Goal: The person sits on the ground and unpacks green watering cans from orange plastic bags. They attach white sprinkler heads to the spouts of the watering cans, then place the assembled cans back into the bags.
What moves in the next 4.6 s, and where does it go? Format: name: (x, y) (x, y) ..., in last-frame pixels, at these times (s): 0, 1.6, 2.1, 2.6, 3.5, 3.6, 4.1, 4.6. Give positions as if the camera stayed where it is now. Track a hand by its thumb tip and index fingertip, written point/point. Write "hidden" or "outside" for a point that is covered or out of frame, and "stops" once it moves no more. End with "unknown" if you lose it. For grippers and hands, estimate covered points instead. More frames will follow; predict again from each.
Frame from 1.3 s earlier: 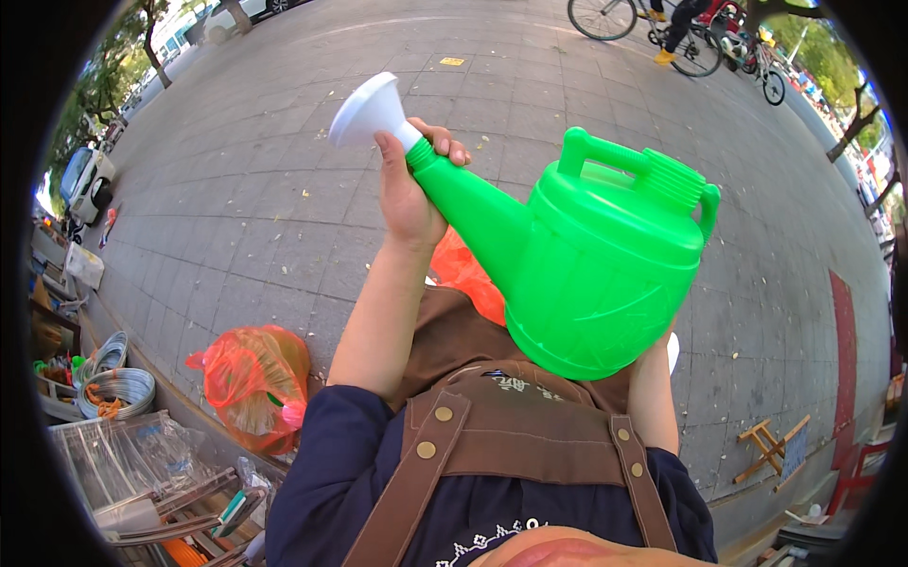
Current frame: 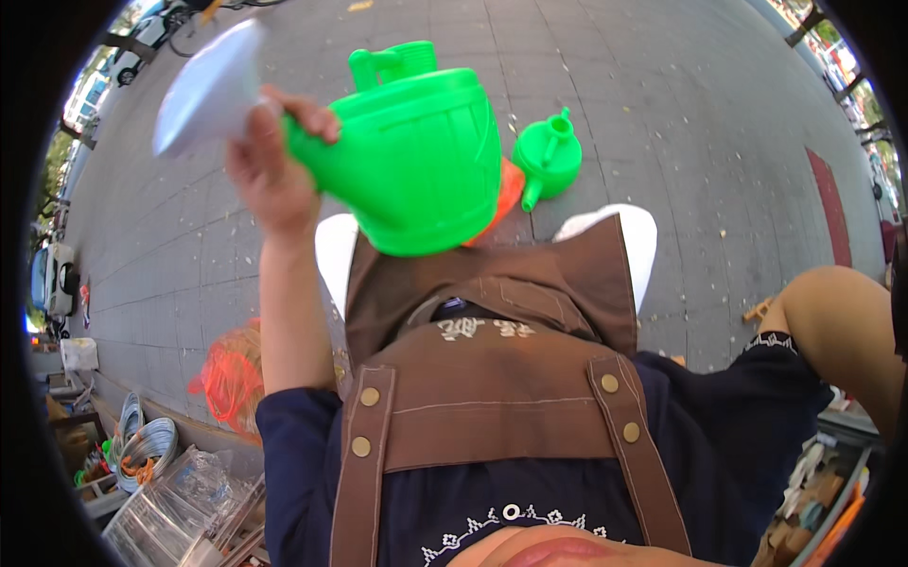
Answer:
green watering can: hidden (479, 95) (479, 95) (479, 95) (454, 178) (449, 186) (423, 171) (429, 161)
white sprinkler head: hidden hidden hidden (169, 146) (458, 172) (462, 171) (482, 147) (518, 61)
left hand: (238, 124)/(277, 108) (411, 294)/(441, 184) unknown

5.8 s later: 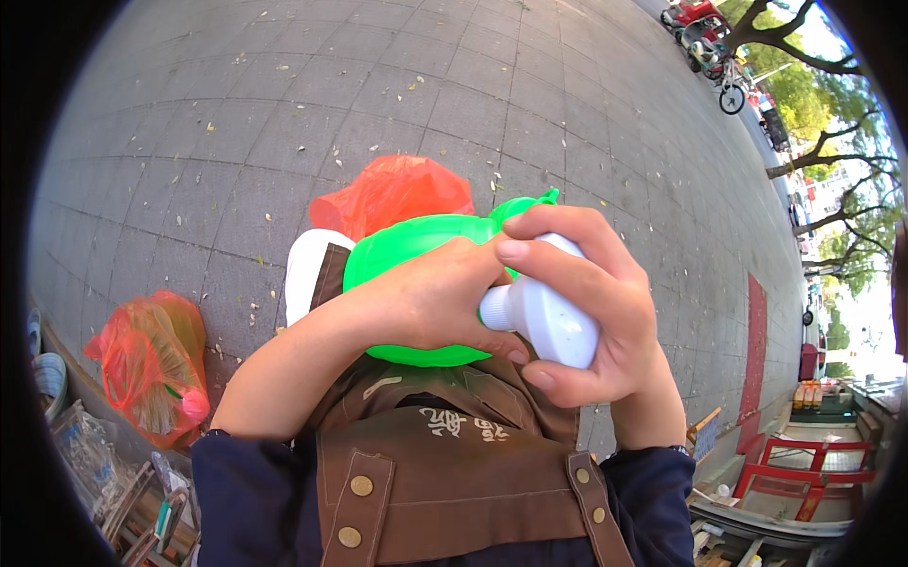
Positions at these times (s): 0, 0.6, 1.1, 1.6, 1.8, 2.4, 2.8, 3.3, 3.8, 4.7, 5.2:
green watering can: (423, 276) (443, 267) (448, 269) (442, 269) (442, 272) (440, 271) (431, 273) (430, 274) (427, 275) (423, 277) (428, 271)
white sprinkler head: (548, 308) (588, 333) (628, 348) (621, 327) (626, 322) (617, 330) (604, 334) (600, 323) (607, 333) (600, 342) (609, 324)
left hand: (516, 346)/(537, 274) (497, 346)/(510, 305) (548, 341)/(546, 317) (532, 342)/(542, 312) (532, 339)/(534, 312) (520, 340)/(531, 315) (512, 342)/(523, 319) (512, 338)/(518, 318) (514, 345)/(524, 324) (507, 354)/(517, 331) (512, 337)/(524, 309)
right hand: (527, 378)/(506, 249) (558, 392)/(547, 294) (617, 398)/(638, 269) (637, 379)/(626, 268) (637, 370)/(631, 282) (616, 378)/(621, 276) (599, 384)/(604, 283) (605, 339)/(607, 306) (606, 355)/(617, 288) (595, 395)/(614, 309) (620, 364)/(601, 304)

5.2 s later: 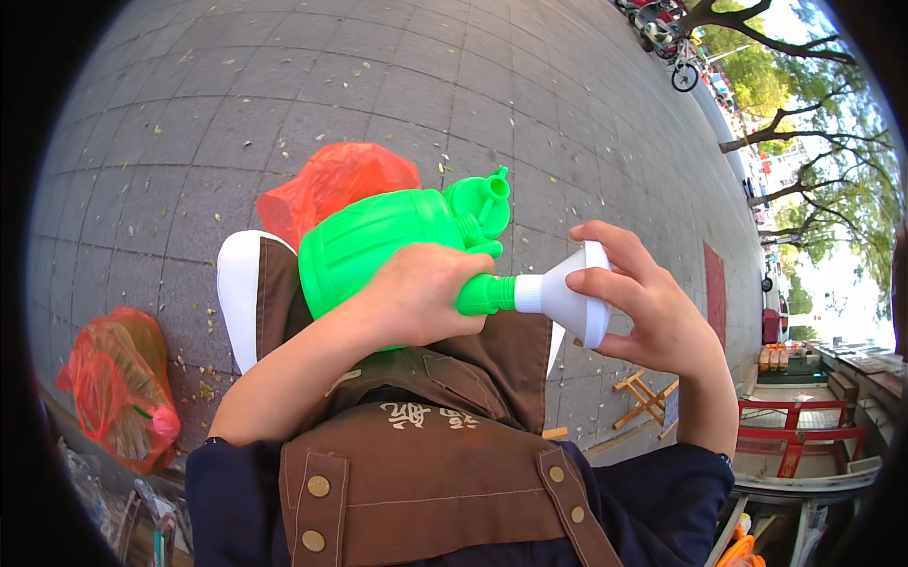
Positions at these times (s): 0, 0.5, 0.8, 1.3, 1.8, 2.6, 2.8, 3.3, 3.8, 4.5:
green watering can: (380, 255) (375, 265) (380, 264) (381, 268) (378, 264) (377, 268) (382, 270) (373, 270) (402, 260) (379, 252)
white sprinkler head: (572, 293) (554, 311) (564, 315) (558, 327) (565, 310) (560, 328) (558, 347) (553, 345) (588, 321) (582, 289)
left hand: (472, 315)/(482, 285) (476, 331)/(480, 308) (484, 331)/(487, 308) (484, 343)/(489, 316) (478, 330)/(486, 306) (482, 342)/(486, 318) (483, 348)/(488, 325) (480, 346)/(484, 321) (511, 321)/(518, 291) (500, 305)/(505, 275)
right hand: (586, 334)/(563, 273) (554, 356)/(564, 268) (579, 366)/(569, 269) (563, 360)/(578, 277) (588, 351)/(568, 294) (562, 382)/(566, 275) (566, 392)/(536, 334) (553, 401)/(551, 302) (576, 379)/(575, 315) (586, 307)/(583, 245)

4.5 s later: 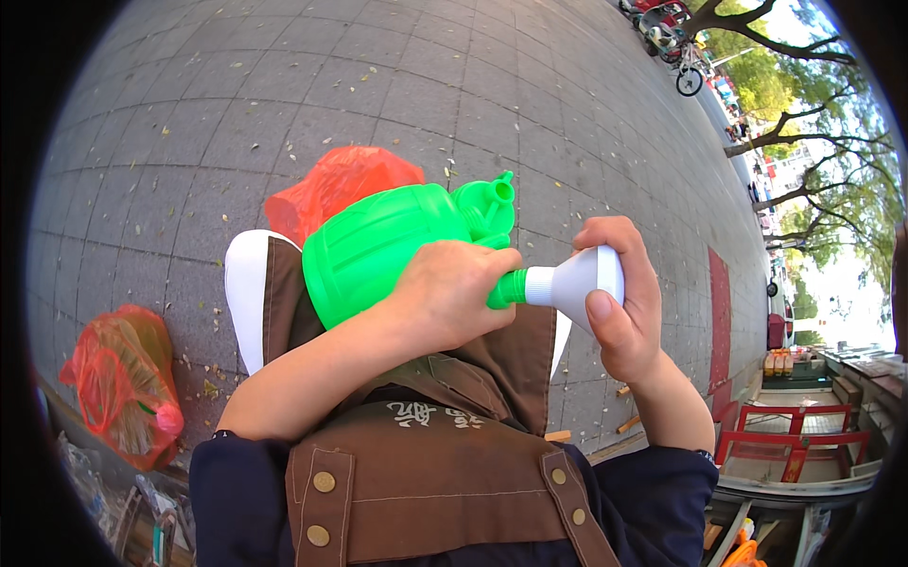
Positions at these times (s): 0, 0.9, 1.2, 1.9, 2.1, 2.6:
green watering can: (386, 251) (409, 266) (438, 236) (507, 298) (515, 309) (496, 314)
white sprinkler head: (582, 286) (523, 225) outside (363, 43) (353, 63) (331, 99)
left hand: (503, 304)/(508, 275) (496, 282)/(490, 217) (338, 52)/(381, 66) (387, 71)/(414, 66) (400, 131)/(387, 137) (324, 157)/(363, 190)
right hand: (584, 303)/(582, 244) (619, 247)/(580, 159) (551, 210)/(543, 199) (590, 257)/(568, 254) (602, 265)/(581, 267) (575, 251)/(545, 248)

